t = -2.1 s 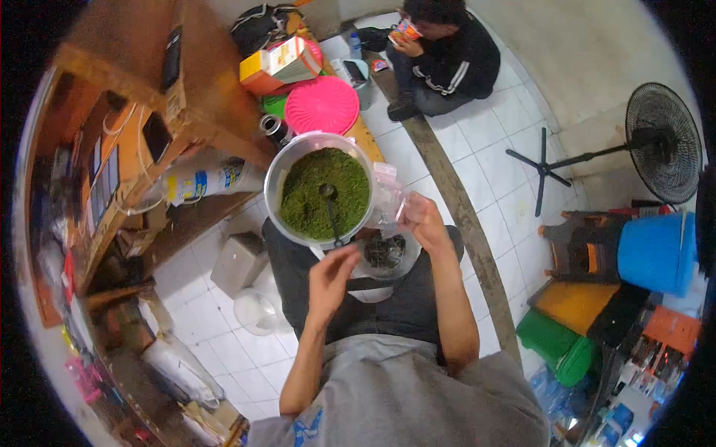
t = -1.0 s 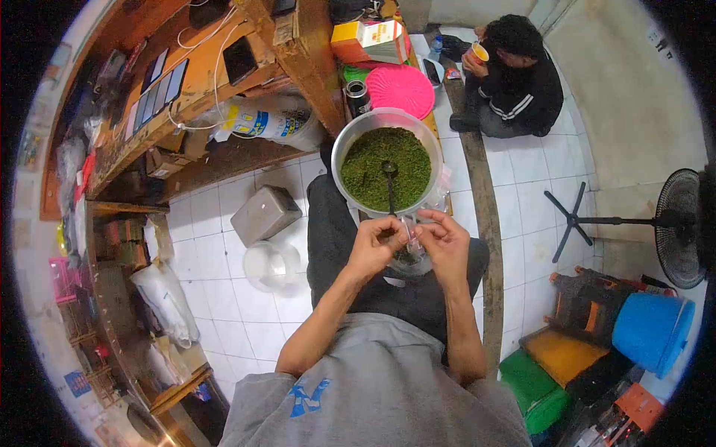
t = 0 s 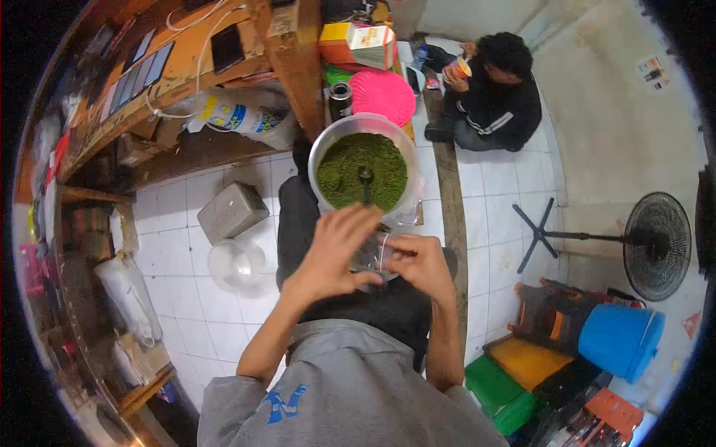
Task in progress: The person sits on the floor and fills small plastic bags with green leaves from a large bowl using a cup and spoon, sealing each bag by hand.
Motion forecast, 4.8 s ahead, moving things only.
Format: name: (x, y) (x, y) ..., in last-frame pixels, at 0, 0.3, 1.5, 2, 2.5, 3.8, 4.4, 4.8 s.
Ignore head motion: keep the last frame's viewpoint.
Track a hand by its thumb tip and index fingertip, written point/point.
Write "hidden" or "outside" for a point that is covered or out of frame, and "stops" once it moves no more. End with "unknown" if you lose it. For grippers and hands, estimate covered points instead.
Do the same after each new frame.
black measuring spoon: (366, 187) (366, 187) (351, 181) (375, 183) (359, 198) hidden (387, 182) (387, 182)
small clear zip bag: (375, 253) (342, 239) (309, 239) (299, 243) (304, 218) (358, 166) (370, 216) (385, 258)
left hand: (372, 253)/(369, 212) (353, 257)/(341, 219) (322, 252)/(303, 218) (315, 254)/(297, 222) (318, 231)/(299, 198) (362, 176)/(332, 136) (373, 206)/(370, 207) (379, 261)/(374, 238)
right hand: (385, 263)/(382, 243) (366, 208)/(369, 202) (374, 189)/(373, 187) (389, 195)/(391, 190) (364, 200)/(363, 196) (372, 168)/(371, 160) (377, 213)/(382, 198) (395, 265)/(402, 257)

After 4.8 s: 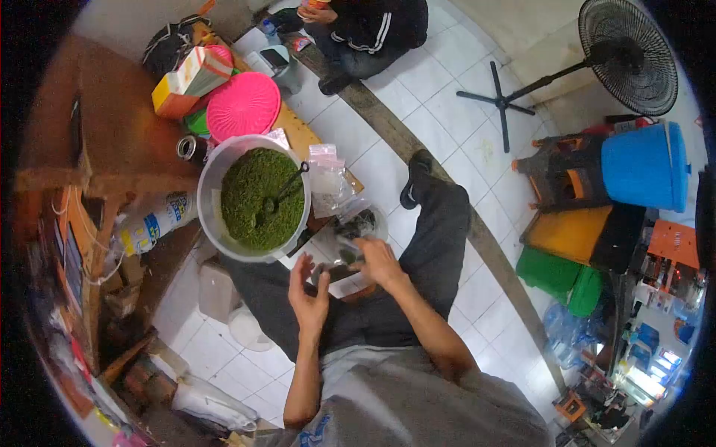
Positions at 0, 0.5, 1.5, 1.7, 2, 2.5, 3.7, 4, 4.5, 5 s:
black measuring spoon: (284, 190) (284, 190) (284, 190) (284, 190) (284, 190) (284, 190) (284, 190) (275, 199) (253, 210) (270, 222)
small clear zip bag: hidden hidden (351, 172) (363, 189) (325, 226) (280, 281) (273, 293) (251, 290) (230, 300) (213, 294)
left hand: (325, 273)/(306, 254) (338, 250)/(330, 241) (342, 225)/(338, 216) (345, 201)/(348, 196) (319, 228)/(323, 231) (281, 269)/(282, 273) (292, 307)/(247, 270) (271, 300)/(233, 278) (251, 304)/(215, 287) (232, 295)/(197, 282)
right hand: (353, 257)/(355, 243) (328, 183)/(330, 174) (355, 157)/(352, 161) (370, 170)/(364, 176) (360, 195)/(366, 187) (279, 278)/(277, 269) (284, 288)/(267, 272) (271, 200)/(272, 192) (255, 208)/(253, 206) (267, 227)/(263, 223)

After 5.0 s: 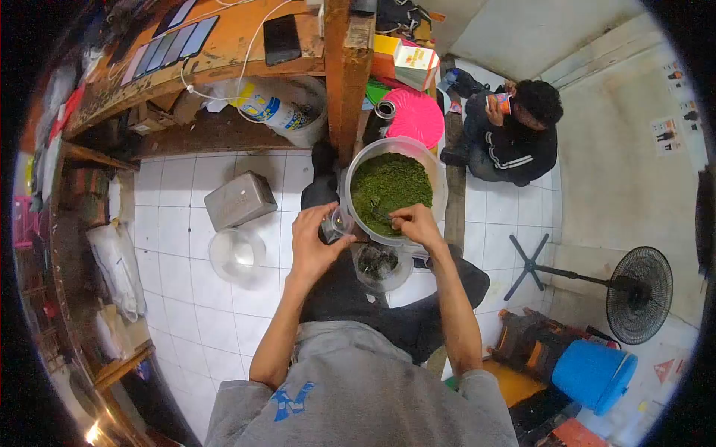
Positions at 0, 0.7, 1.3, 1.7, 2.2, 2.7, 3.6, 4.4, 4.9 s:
black measuring spoon: (384, 213) (429, 187) (401, 225) stops
small clear zip bag: (337, 225) (400, 182) (402, 188) (425, 208) (413, 276) hidden hidden hidden hidden
small clear zip bag: hidden hidden hidden hidden hidden (416, 238) (454, 247) (417, 257) (410, 264)
left hand: (350, 239)/(336, 205) (407, 195)/(396, 168) (403, 201)/(386, 161) (416, 197)/(416, 197) (409, 263)/(409, 259) (371, 272)/(371, 261) (412, 277)/(413, 269) (417, 257)/(417, 257) (407, 254)/(403, 258)
right hand: (398, 220)/(393, 213) (441, 214)/(440, 200) (415, 197)/(415, 189) (437, 214)/(442, 203) (422, 276)/(427, 268) (423, 230)/(430, 227) (465, 243)/(463, 246) (421, 268)/(428, 251) (421, 257)/(423, 246)

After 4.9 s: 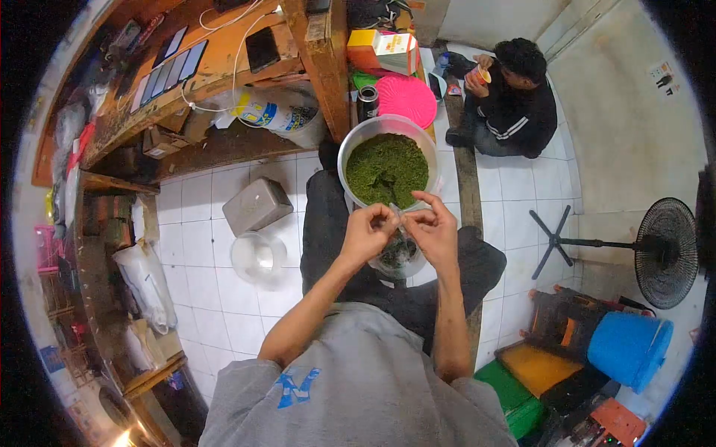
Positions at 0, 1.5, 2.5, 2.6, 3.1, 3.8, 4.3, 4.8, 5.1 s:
black measuring spoon: (390, 191) (388, 176) (395, 177) (404, 172) (410, 168) hidden hidden (405, 184) (405, 184)
small clear zip bag: (398, 226) (345, 215) (335, 180) (350, 167) (384, 160) (386, 159) (402, 185) (402, 217) (406, 243)
left hand: (395, 217)/(393, 222) (355, 229)/(343, 199) (347, 191)/(332, 164) (358, 181)/(346, 153) (390, 170)/(379, 146) (386, 167)/(376, 143) (398, 175)/(396, 178) (393, 202)/(390, 203) (396, 235)/(395, 224)
right hand: (408, 216)/(409, 206) (399, 184)/(405, 183) (405, 184)/(400, 181) (414, 178)/(409, 174) (424, 182)/(423, 171) (400, 167)/(399, 161) (407, 182)/(416, 169) (414, 217)/(418, 209) (418, 251)/(425, 244)

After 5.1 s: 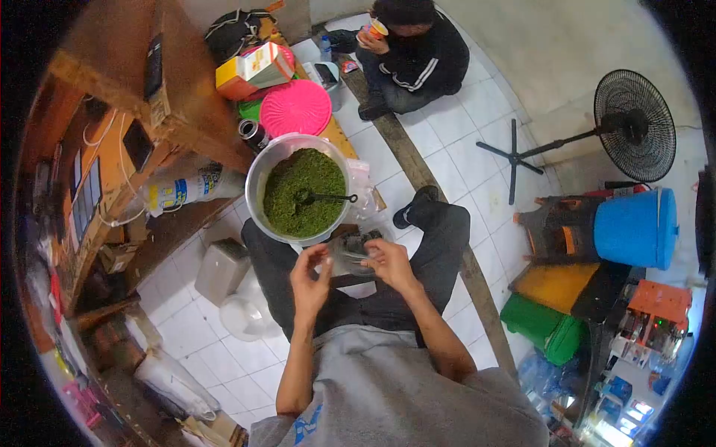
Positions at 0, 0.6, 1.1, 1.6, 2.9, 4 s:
small clear zip bag: hidden (361, 209) (370, 202) (333, 230) (322, 258) (315, 243)
left hand: (330, 258)/(324, 248) (315, 276)/(314, 271) (329, 253)/(330, 246) (316, 244)/(319, 245) (323, 251)/(322, 256) (307, 249)/(300, 246)
right hand: (365, 256)/(369, 245) (363, 190)/(363, 187) (378, 189)/(375, 193) (357, 219)/(361, 210) (327, 253)/(318, 237) (332, 235)/(330, 227)

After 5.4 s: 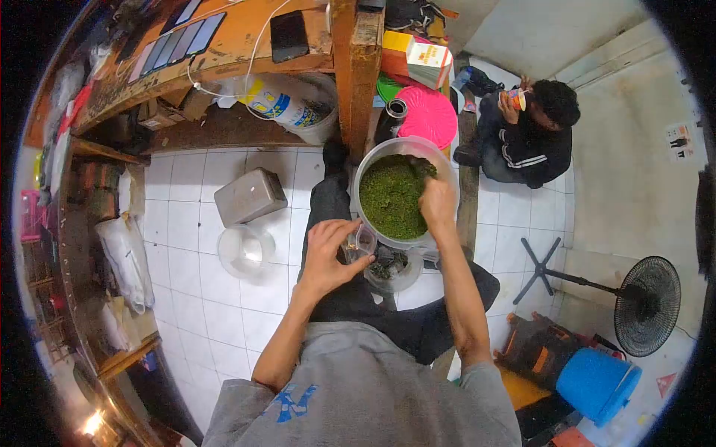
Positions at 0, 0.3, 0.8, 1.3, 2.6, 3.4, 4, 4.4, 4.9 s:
black measuring spoon: (425, 175) (399, 179) (414, 208) (442, 203) hidden (419, 216) stops
small clear zip bag: (359, 242) (347, 237) (362, 207) (415, 188) (429, 226) (408, 272) hidden hidden hidden
small clear zip bag: hidden hidden hidden hidden hidden hidden (429, 238) (459, 259) (434, 263)
left hand: (367, 258)/(359, 222) (357, 253)/(347, 216) (371, 220)/(361, 188) (418, 202)/(410, 174) (424, 217)/(424, 214) (396, 269)/(398, 253) (390, 275)/(391, 265) (442, 260)/(443, 256) (431, 259)/(429, 261)
right hand: (425, 191)/(425, 191) (405, 193)/(404, 189) (425, 225)/(421, 218) (453, 227)/(452, 212) (439, 229)/(448, 218) (424, 275)/(428, 269) (445, 224)/(444, 222) (477, 257)/(468, 264) (450, 268)/(463, 253)

